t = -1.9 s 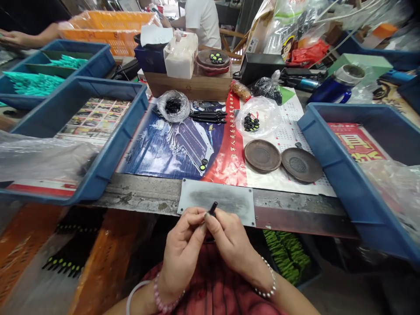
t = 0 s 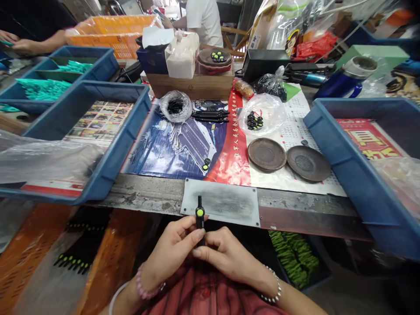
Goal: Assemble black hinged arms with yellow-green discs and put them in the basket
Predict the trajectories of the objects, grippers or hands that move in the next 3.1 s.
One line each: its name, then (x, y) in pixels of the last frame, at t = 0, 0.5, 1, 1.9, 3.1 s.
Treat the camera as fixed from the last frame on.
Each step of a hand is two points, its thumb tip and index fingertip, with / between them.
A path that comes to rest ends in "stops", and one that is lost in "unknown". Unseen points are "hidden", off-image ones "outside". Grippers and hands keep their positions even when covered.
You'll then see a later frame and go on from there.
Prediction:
black hinged arm with yellow-green disc: (200, 221) (196, 230) (187, 224) (188, 220) (180, 226)
left hand: (205, 229)/(210, 219) (197, 241)/(203, 236) (180, 240)/(196, 224) (184, 231)/(195, 222) (183, 233)/(189, 218)
right hand: (191, 252)/(209, 260) (187, 269)/(212, 270) (184, 258)/(206, 267) (182, 222)/(191, 227) (176, 255)/(191, 265)

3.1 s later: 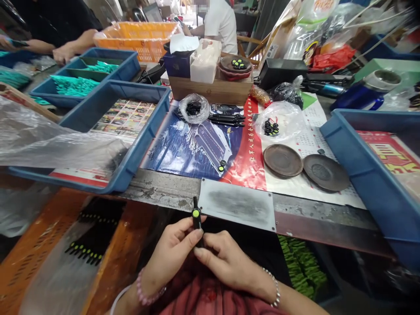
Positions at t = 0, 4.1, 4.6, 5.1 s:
left hand: (201, 229)/(205, 215) (170, 183)/(178, 182) (237, 116)/(233, 115) (235, 104)/(229, 105)
right hand: (195, 250)/(208, 261) (196, 204)/(190, 203) unknown

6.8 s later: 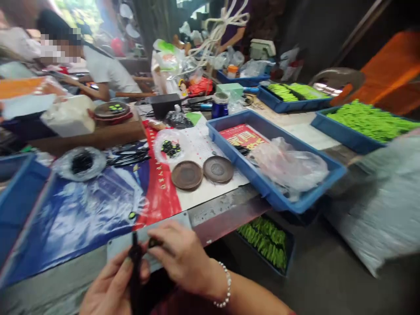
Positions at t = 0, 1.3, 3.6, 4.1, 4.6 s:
black hinged arm with yellow-green disc: hidden (130, 276) (138, 271) (128, 284) (129, 283)
right hand: (148, 252)/(142, 239) (124, 276)/(135, 284) (125, 292)/(145, 276) (115, 287)/(135, 302) (113, 297)/(136, 298)

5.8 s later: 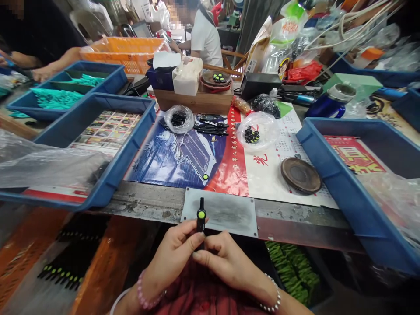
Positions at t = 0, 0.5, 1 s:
black hinged arm with yellow-green disc: (201, 223) (198, 235) (194, 236)
small black cap with yellow-green disc: (201, 214) (198, 226) (195, 227)
left hand: (205, 232)/(211, 229) (199, 247)/(205, 247) (188, 257)/(201, 232)
right hand: (191, 255)/(210, 266) (193, 276)/(216, 279) (193, 277)/(211, 282)

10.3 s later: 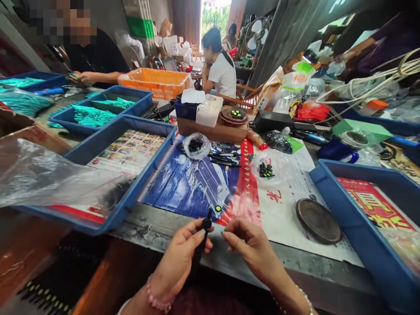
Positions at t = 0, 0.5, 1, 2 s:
black hinged arm: (201, 243) (227, 245) (232, 257) (230, 257)
left hand: (210, 228)/(211, 222) (230, 254)/(232, 236) (234, 267)/(236, 244) (235, 267)/(235, 247)
right hand: (223, 231)/(227, 237) (231, 248)/(230, 244) (237, 257)/(241, 252) (240, 260)/(237, 261)

